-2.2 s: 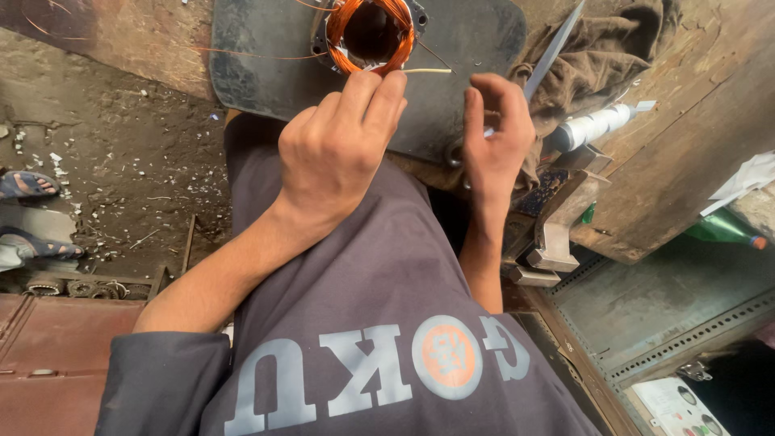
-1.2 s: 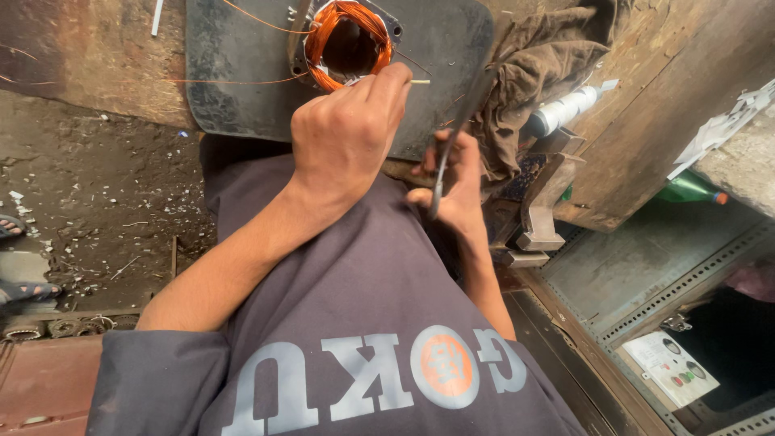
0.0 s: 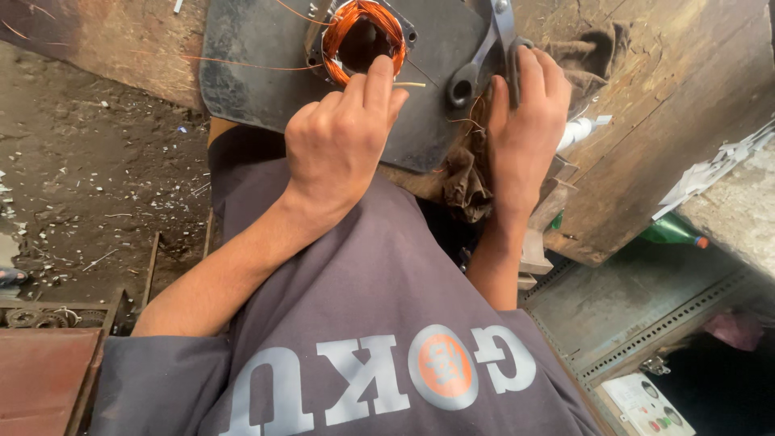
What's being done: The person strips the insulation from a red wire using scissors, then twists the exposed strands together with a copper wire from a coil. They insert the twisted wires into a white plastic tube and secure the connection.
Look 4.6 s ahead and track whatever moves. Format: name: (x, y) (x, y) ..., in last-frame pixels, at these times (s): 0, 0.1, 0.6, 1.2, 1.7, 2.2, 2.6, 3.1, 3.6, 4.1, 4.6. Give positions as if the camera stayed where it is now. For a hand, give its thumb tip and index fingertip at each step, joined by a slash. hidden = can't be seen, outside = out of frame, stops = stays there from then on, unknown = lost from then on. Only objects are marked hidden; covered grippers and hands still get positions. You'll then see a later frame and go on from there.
motor stator with copper coil: (362, 44) (362, 42) (357, 39) (356, 41) (351, 42) (356, 42) (354, 43) (355, 52) (357, 51) (359, 45) (373, 28)
large metal scissors: (500, 18) (498, 16) (498, 16) (498, 16) (498, 16) (498, 16) (498, 16) (498, 16) (498, 16) (498, 16) (477, 61)
short white sleeve tube: (409, 85) (408, 82) (396, 61) (398, 59) (393, 65) (391, 72) (389, 73) (386, 73) (394, 71) (391, 75) hidden
left hand: (403, 85)/(377, 57) (398, 84)/(373, 62) (379, 68)/(370, 67) (380, 74)/(369, 62) (374, 77)/(369, 69) (358, 93)/(368, 60) (372, 82)/(369, 61) (365, 76)/(362, 53) (370, 116)/(365, 84) (355, 117)/(351, 93) (385, 75)/(397, 68)
right hand: (503, 78)/(525, 41) (454, 87)/(462, 58) (395, 58)/(398, 30) (400, 63)/(406, 41) (392, 69)/(405, 45) (397, 72)/(404, 70) (386, 80)/(390, 64) (385, 53)/(393, 29) (397, 66)/(397, 40) (391, 66)/(393, 55) (445, 63)/(520, 37)

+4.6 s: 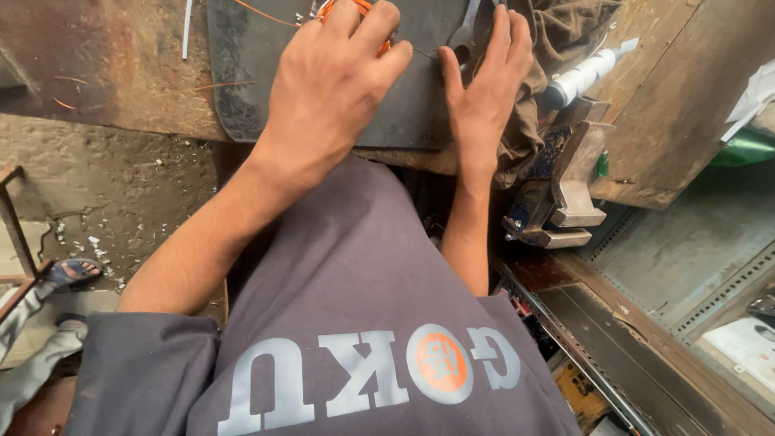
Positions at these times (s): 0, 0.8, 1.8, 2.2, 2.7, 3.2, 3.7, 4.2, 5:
motor stator with copper coil: (355, 18) (356, 24) (343, 28) (336, 32) (338, 28) (331, 38) (346, 35) (351, 50) (349, 49)
large metal scissors: (472, 22) (495, 101) (384, 122) (396, 123) (391, 127) (505, 9) stops
left hand: (378, 60)/(387, 50) (370, 80)/(374, 74) (366, 95)/(371, 71) (353, 98)/(367, 76) (361, 87)/(358, 73) (369, 107)/(355, 79) (372, 81)/(359, 58) (366, 70)/(361, 53) (368, 60)/(365, 41)
right hand: (439, 34)/outside (445, 111)/(479, 98) (345, 177)/(384, 151) (349, 180)/(405, 133) (356, 174)/(390, 152) (468, 83)/(513, 56) (393, 63)/(393, 51) (392, 47)/(394, 33) (375, 38)/(377, 18)

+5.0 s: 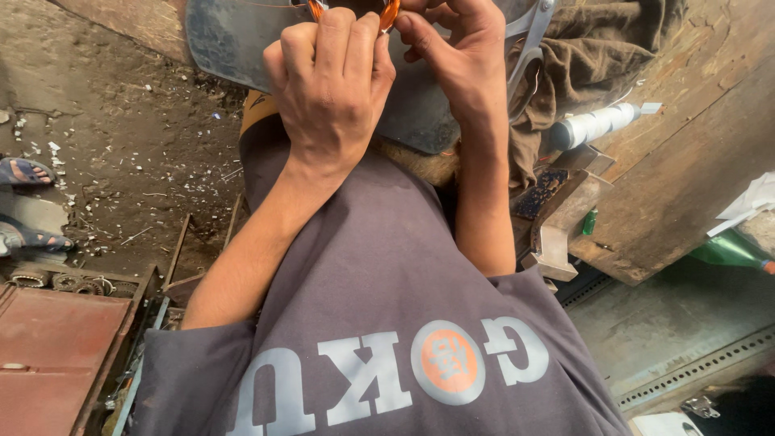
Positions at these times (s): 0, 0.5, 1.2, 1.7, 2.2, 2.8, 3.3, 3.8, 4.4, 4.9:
motor stator with copper coil: (355, 6) (381, 13) outside stops
brown cloth rag: (581, 67) (581, 67) (581, 67) (581, 67) (581, 67) (523, 121) (603, 128) (507, 124) (367, 118) (390, 112)
left hand: (373, 25)/(374, 0) (378, 39)/(370, 8) (419, 372)/(444, 412) (223, 59)/(201, 7) (154, 46)/outside (166, 110)/(149, 89) (166, 120)/(150, 111) (151, 111)/(132, 101) (156, 124)/(144, 107) (145, 125)/(132, 110)

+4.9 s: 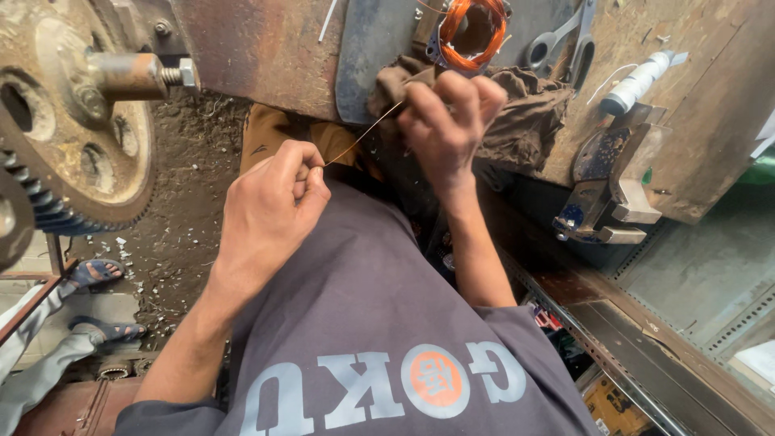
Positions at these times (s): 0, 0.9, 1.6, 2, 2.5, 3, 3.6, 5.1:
brown cloth rag: (509, 111) (506, 115) (475, 110) (488, 91) (483, 97) (474, 96) (480, 98) (494, 112)
left hand: (318, 172)/(308, 163) (313, 175)/(305, 165) (320, 6)/outside (291, 71)/(278, 62) (270, 64)/(266, 56) (270, 63)/(265, 40) (253, 47)/(253, 32) (397, 94)/(393, 14)
right hand: (388, 113)/(387, 103) (388, 100)/(386, 92) (501, 130)/(514, 110) (403, 94)/(396, 64) (360, 54)/(365, 41) (341, 66)/(348, 43) (363, 60)/(360, 45) (492, 144)/(509, 131)

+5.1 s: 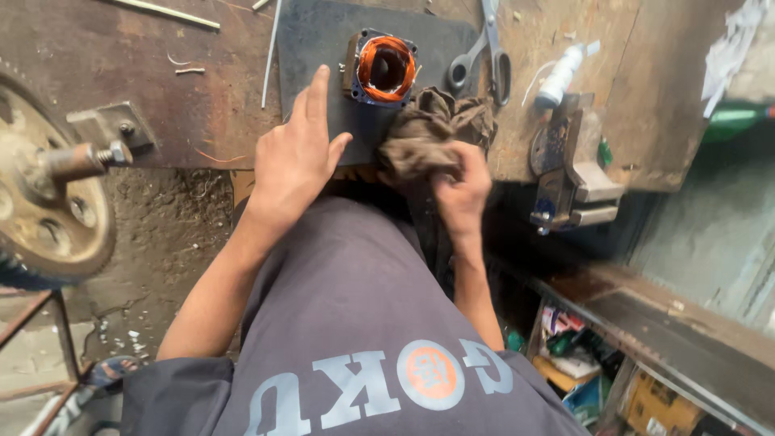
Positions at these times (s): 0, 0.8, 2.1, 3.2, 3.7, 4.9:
brown cloth rag: (436, 131) outside stops
spool of red wire: hidden hidden hidden outside outside (530, 382)
length of red wire: hidden hidden hidden hidden outside (420, 360)
left hand: (344, 135)/(321, 71) (309, 275)/(300, 260) (443, 282)/(448, 278) (507, 324)/(516, 322) outside (356, 288)/(350, 285)
right hand: (446, 159)/(456, 144) (568, 110)/(580, 88) (407, 355)/(415, 348) outside outside outside/(553, 416)

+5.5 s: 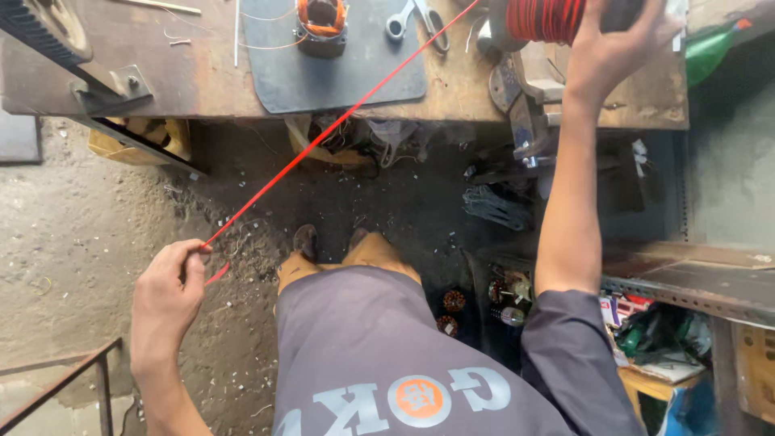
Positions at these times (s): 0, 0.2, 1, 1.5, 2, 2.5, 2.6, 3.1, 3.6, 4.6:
spool of red wire: (557, 17) outside outside stops
length of red wire: (333, 127) (343, 111) (284, 174) outside (308, 101) (354, 120) (360, 119) (364, 96) (396, 145) (339, 5)
left hand: (199, 251)/(203, 240) (224, 241)/(219, 230) unknown

